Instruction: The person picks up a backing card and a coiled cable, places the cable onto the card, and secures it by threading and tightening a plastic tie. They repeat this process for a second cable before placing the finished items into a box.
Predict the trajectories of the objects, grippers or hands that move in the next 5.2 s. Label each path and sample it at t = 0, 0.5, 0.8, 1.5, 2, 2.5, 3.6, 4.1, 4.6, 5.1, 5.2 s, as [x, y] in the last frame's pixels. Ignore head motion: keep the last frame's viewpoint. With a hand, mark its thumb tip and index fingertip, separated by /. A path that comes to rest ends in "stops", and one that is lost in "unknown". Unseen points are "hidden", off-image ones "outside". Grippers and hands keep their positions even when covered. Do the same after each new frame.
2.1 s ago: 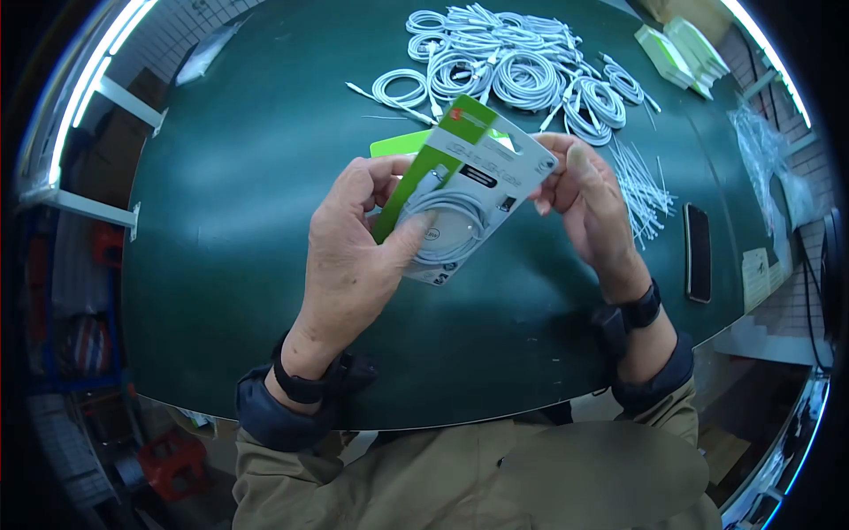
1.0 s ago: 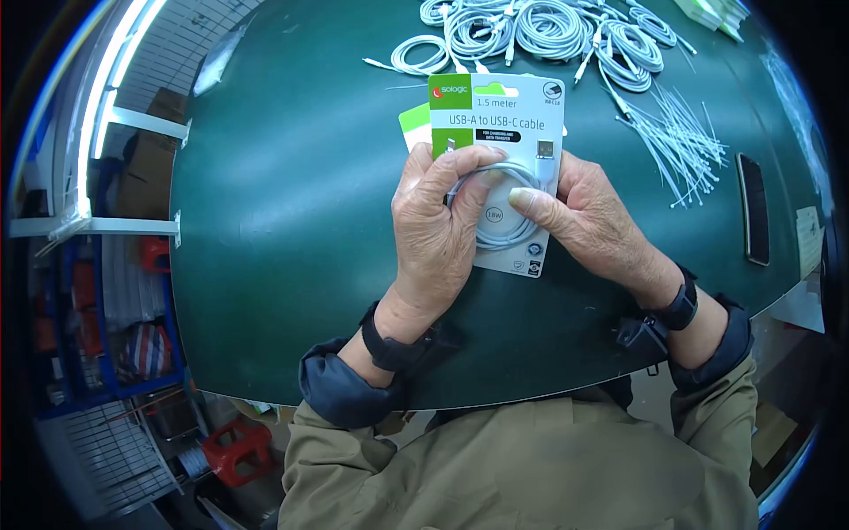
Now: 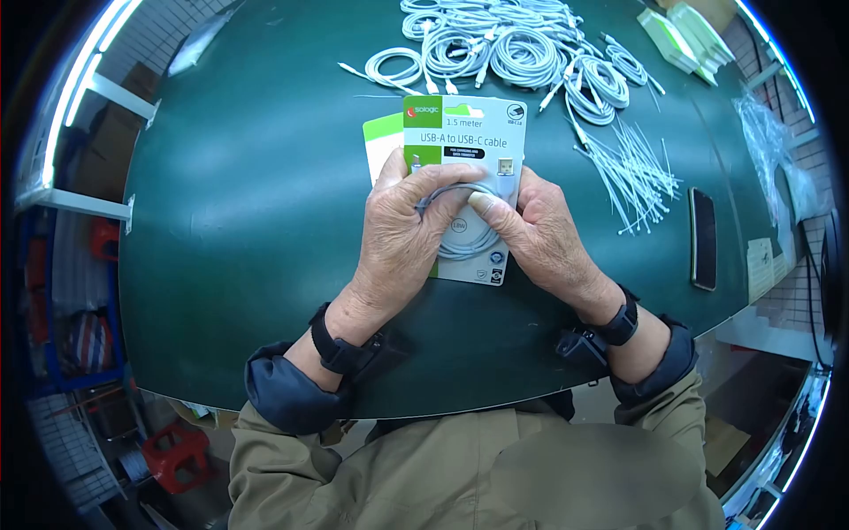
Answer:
green and white backing card with coiled cable attached: [462, 189] [467, 191] [486, 172] [487, 181] [501, 153] [470, 170] [454, 175] [449, 195] [455, 195] [450, 190] [447, 174]
left hand: [472, 197]/[474, 172] [448, 185]/[449, 167] [453, 191]/[441, 137] [478, 257]/[496, 239] [471, 194]/[450, 158] [434, 201]/[427, 176] [429, 175]/[353, 88] [442, 184]/[417, 151] [448, 187]/[428, 152] [435, 179]/[416, 144] [415, 171]/[395, 139]
right hand: [479, 196]/[469, 178] [479, 195]/[472, 175] [498, 171]/[489, 152] [510, 170]/[495, 161] [510, 170]/[509, 139] [518, 173]/[536, 132] [498, 197]/[501, 128] [489, 200]/[501, 135] [487, 188]/[485, 156] [490, 182]/[472, 147] [515, 167]/[502, 127]

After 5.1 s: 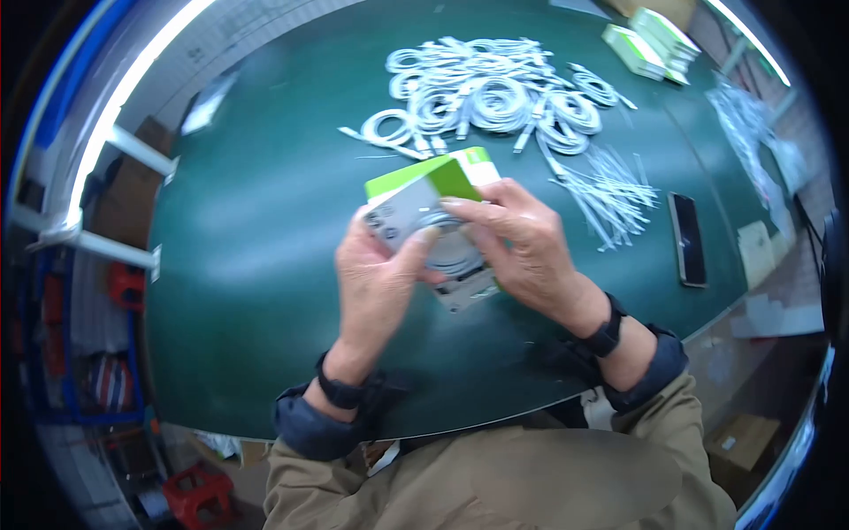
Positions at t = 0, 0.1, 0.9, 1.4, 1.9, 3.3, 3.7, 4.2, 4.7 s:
green and white backing card with coiled cable attached: [438, 236] [434, 223] [392, 225] [426, 236] [429, 234] [435, 237] [433, 234] [435, 235] [483, 290]
white plastic zip tie: hidden hidden hidden hidden [582, 165] [530, 233] [536, 262] [523, 260] [515, 253]
left hand: [425, 228]/[408, 201] [409, 223]/[391, 198] [398, 228]/[392, 205] [417, 246]/[406, 217] [436, 253]/[419, 227] [459, 268]/[430, 262] [462, 268]/[429, 260] [462, 271]/[432, 263] [473, 297]/[454, 290]
right hand: [470, 225]/[449, 200] [487, 211]/[470, 181] [592, 184]/[596, 181] [596, 161]/[595, 158] [579, 154]/[579, 148] [499, 244]/[488, 221] [488, 265]/[492, 248] [482, 263]/[483, 247] [487, 283]/[478, 271]

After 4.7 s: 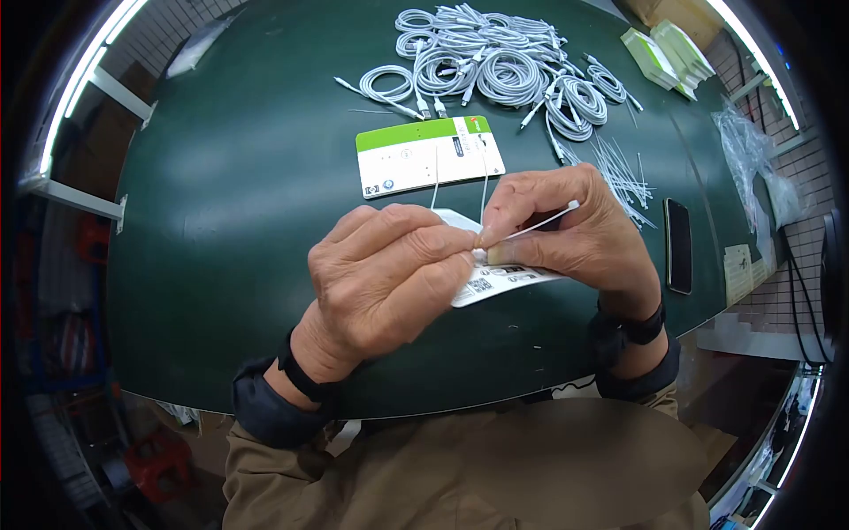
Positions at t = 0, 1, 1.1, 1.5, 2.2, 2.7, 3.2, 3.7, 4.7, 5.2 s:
green and white backing card with coiled cable attached: [488, 265] [439, 249] [444, 251] [448, 242] [433, 211] [429, 208] [448, 228] [453, 238] [457, 233] [458, 231]
white plastic zip tie: [528, 228] [432, 233] [431, 234] [442, 234] [447, 224] [438, 227] [455, 221] [482, 176] [470, 227] [467, 228]
left hand: [474, 271]/[458, 261] [412, 185]/[423, 173] [415, 188]/[424, 175] [421, 194]/[429, 171] [418, 192]/[421, 157] [418, 191]/[420, 158] [438, 210]/[436, 168] [449, 218]/[446, 176] stops
right hand: [492, 258]/[484, 243] [461, 241]/[444, 233] [460, 244]/[442, 237] [457, 232]/[460, 224] [463, 269]/[460, 255] [447, 297]/[449, 283] [466, 229]/[478, 220] [490, 202]/[477, 177] [483, 236]/[471, 219] [480, 229]/[468, 212]

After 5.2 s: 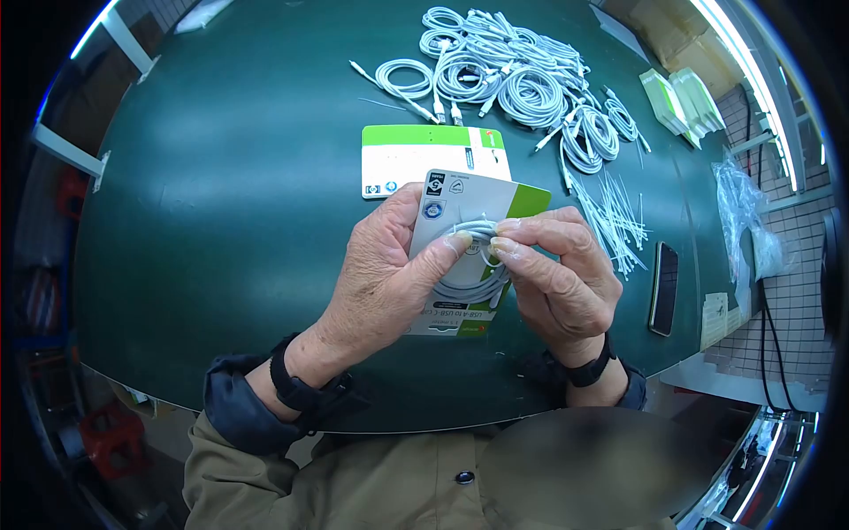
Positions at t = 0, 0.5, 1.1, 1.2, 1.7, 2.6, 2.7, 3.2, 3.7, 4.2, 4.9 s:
green and white backing card with coiled cable attached: [472, 254] [470, 254] [469, 255] [470, 255] [466, 263] [498, 284] [508, 291] [519, 293] [510, 302] [440, 253] [489, 214]
white plastic zip tie: [487, 254] [485, 256] [484, 256] [485, 256] [487, 248] [487, 267] [495, 276] [491, 275] [480, 267] [437, 201] [468, 161]
left hand: [463, 241]/[464, 190] [460, 241]/[462, 190] [462, 241]/[463, 190] [462, 241]/[463, 190] [467, 247]/[466, 198] [481, 267]/[481, 214] [486, 278]/[485, 223] [492, 280]/[488, 224] [497, 280]/[484, 231] [434, 191]/[418, 166] [468, 259]/[482, 229]
right hand: [495, 256]/[497, 241] [495, 256]/[494, 244] [495, 255]/[494, 240] [497, 252]/[495, 237] [496, 242]/[494, 228] [520, 207]/[499, 202] [507, 239]/[485, 234] [506, 231]/[501, 234] [492, 215]/[511, 222] [494, 210]/[487, 192] [503, 207]/[481, 195]

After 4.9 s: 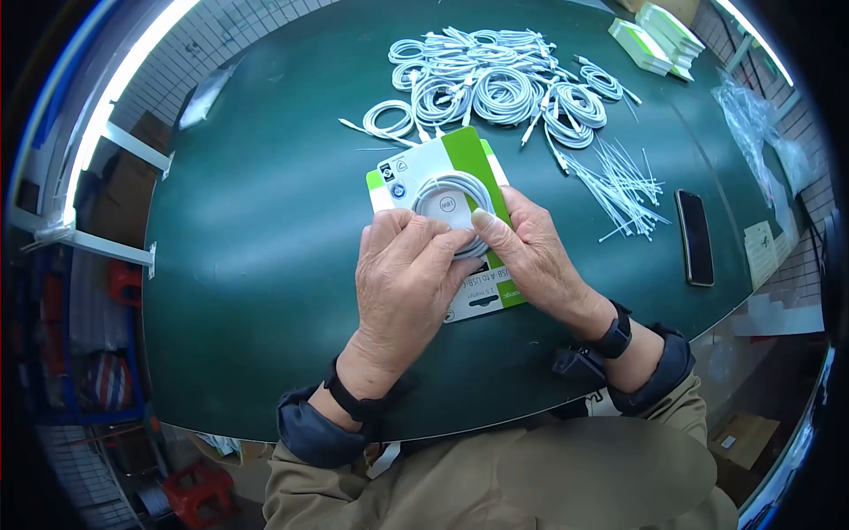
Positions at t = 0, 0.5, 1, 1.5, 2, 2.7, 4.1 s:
green and white backing card with coiled cable attached: [455, 223] [457, 218] [444, 233] [449, 241] [367, 241] [227, 191] [227, 191]
white plastic zip tie: [439, 182] [441, 175] [435, 192] [440, 198] [340, 200] hidden hidden
coiled white USB cable: [390, 119] [390, 119] [390, 119] [390, 119] [390, 119] [390, 119] [440, 219]
left hand: [468, 264]/[467, 235] [462, 252]/[458, 225] [428, 221]/[422, 197] [428, 221]/[426, 202] [320, 233]/[317, 219] [357, 161]/[367, 126] [439, 216]/[449, 184]
right hand: [476, 211]/[464, 205] [479, 210]/[473, 197] [471, 220]/[478, 196] [476, 223]/[482, 207] [462, 242]/[457, 222] [467, 249]/[469, 249] [470, 262]/[462, 246]

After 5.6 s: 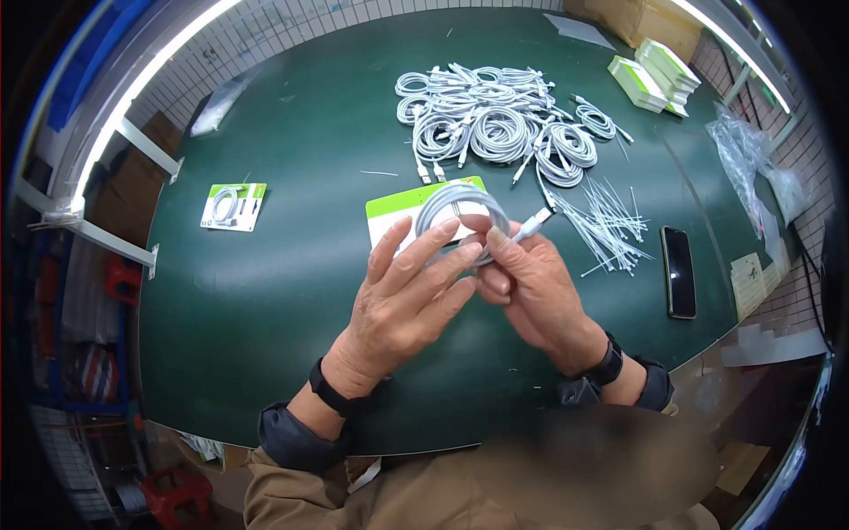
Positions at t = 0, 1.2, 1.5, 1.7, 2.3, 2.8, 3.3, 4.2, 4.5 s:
coiled white USB cable: [462, 223] [419, 289] [426, 304] [432, 311] [440, 263] [447, 251] [436, 263] [457, 291] [473, 250]
left hand: [452, 287]/[473, 282] [365, 238]/[407, 236] [426, 298]/[431, 263] [423, 305]/[431, 280] [413, 256]/[376, 194] [473, 304]/[491, 248] [453, 293]/[457, 284] [443, 331]/[468, 324] [464, 294]/[477, 282]
right hand: [498, 227]/[465, 222] [448, 274]/[433, 298] [444, 300]/[449, 324] [438, 324]/[452, 329] [458, 267]/[455, 289] [481, 243]/[457, 241] [468, 276]/[461, 213] [484, 333]/[473, 299] [495, 282]/[489, 259]

